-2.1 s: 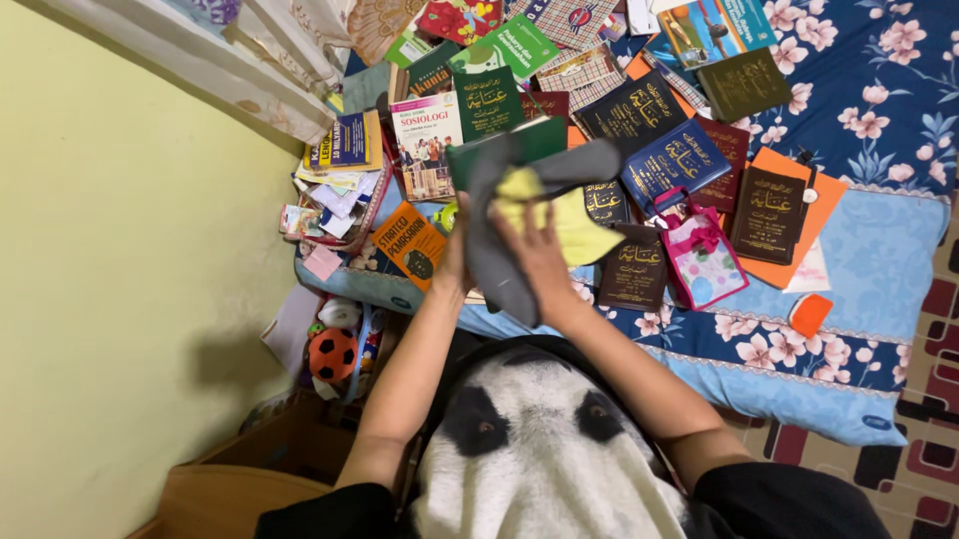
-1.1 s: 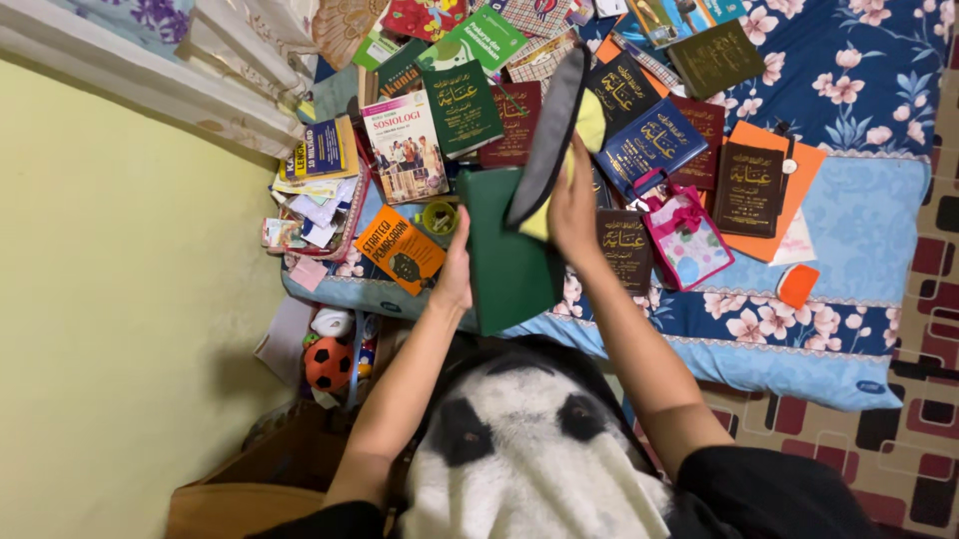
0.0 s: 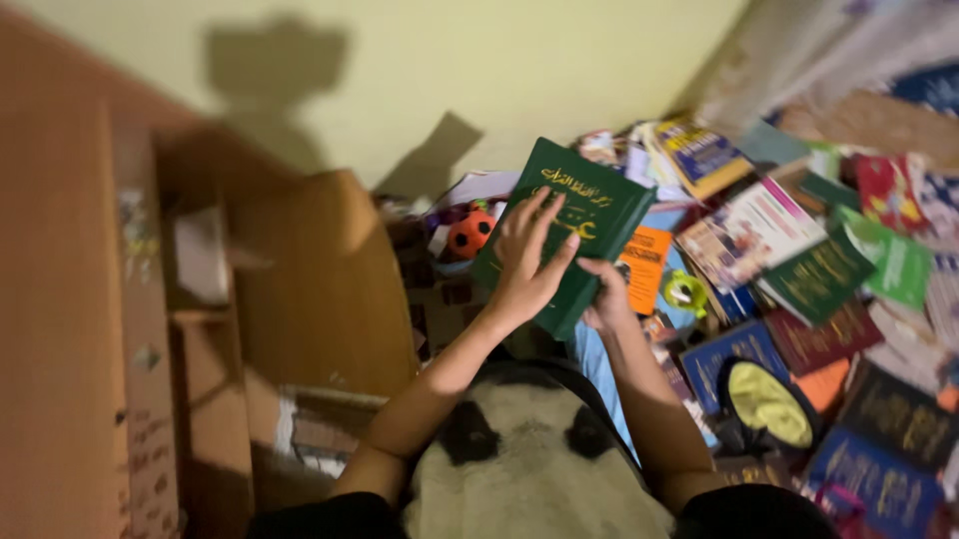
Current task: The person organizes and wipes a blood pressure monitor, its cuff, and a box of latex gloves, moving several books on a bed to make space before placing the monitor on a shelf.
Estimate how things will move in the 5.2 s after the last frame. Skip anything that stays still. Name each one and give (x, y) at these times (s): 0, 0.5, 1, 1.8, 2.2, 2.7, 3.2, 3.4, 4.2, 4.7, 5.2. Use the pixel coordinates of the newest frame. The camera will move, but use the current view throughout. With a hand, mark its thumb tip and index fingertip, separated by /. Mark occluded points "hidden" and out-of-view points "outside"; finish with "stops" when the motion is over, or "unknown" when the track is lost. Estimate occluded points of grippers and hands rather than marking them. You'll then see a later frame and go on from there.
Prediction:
green book with gold Arabic lettering: (563, 237) (430, 230) (332, 285) (287, 423) outside outside outside (111, 510) (65, 468) (58, 465) (21, 478)
black feather duster: hidden outside outside outside outside outside (57, 359) (68, 186) (46, 116) outside outside
left hand: (565, 237)/(555, 196) (381, 250)/(377, 239) (323, 312)/(316, 312) (325, 464)/(286, 468) outside outside outside outside (70, 500)/(69, 509) (68, 500)/outside (84, 472)/(54, 493)
right hand: (585, 261)/(569, 240) (490, 213)/(467, 209) (365, 261)/(336, 239) (311, 370)/(261, 362) outside outside (153, 324)/(115, 329) (119, 187)/(99, 182) (141, 127)/(55, 90) (125, 151)/(25, 115) (90, 331)/(37, 328)

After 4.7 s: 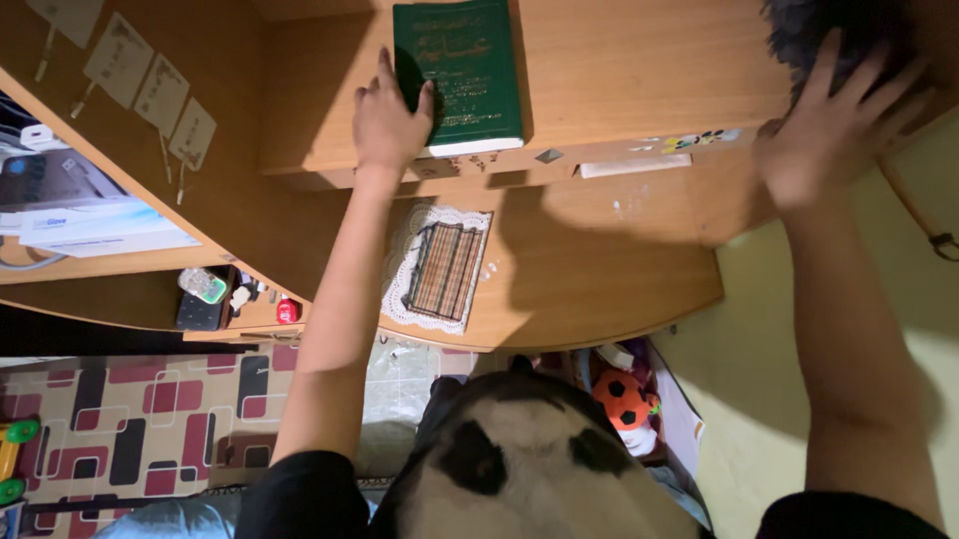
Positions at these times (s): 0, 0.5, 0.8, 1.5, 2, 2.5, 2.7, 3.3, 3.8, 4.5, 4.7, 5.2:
green book with gold Arabic lettering: (457, 75) (455, 75) (432, 71) (310, 72) (312, 75) (312, 75) (312, 75) hidden hidden hidden hidden hidden
black feather duster: (842, 52) (807, 48) (807, 48) hidden hidden hidden hidden hidden hidden hidden hidden hidden
small dark clip: hidden hidden hidden hidden (369, 173) (513, 281) (583, 299) (674, 517) outside outside outside hidden
left hand: (426, 89)/(376, 46) (451, 125)/(437, 100) (418, 131)/(412, 103) (328, 156)/(308, 124) (361, 213)/(360, 185) (508, 302)/(522, 291) (573, 322)/(589, 317) (655, 471)/(666, 474) outside outside outside outside
right hand: (780, 132)/(842, 52) (584, 118)/(594, 73) (459, 118)/(463, 75) (338, 115)/(353, 73) (394, 147)/(415, 93) (596, 263)/(595, 251) (648, 295)/(649, 285) (688, 502)/(693, 497) outside outside outside outside

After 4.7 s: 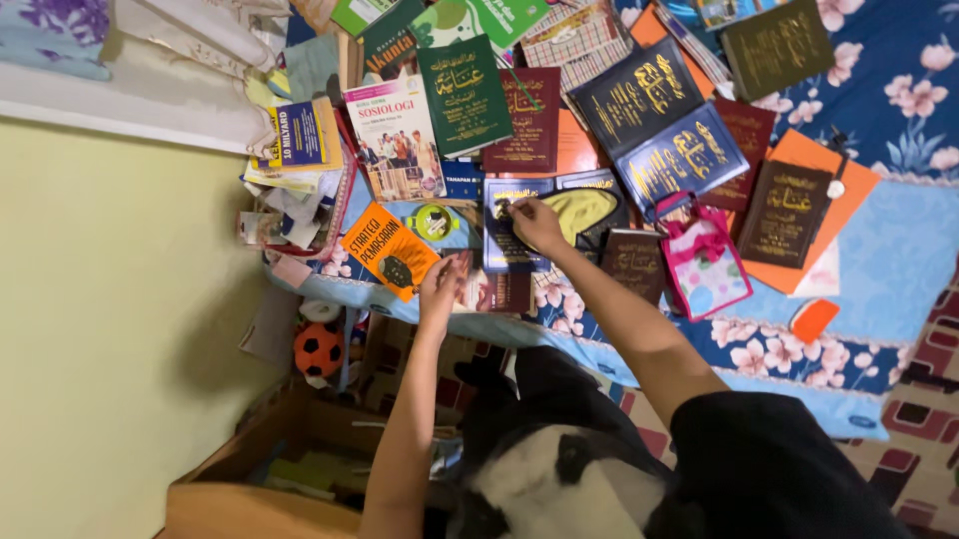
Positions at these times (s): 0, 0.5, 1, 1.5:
green book with gold Arabic lettering: (465, 94) (467, 98) (477, 125) (435, 315)
left hand: (456, 265)/(459, 260) (435, 259)/(436, 250) (440, 299)/(442, 289) (398, 329)/(413, 310)
right hand: (505, 209)/(510, 206) (484, 128)/(518, 114) (495, 154)/(508, 136) (487, 332)/(486, 288)

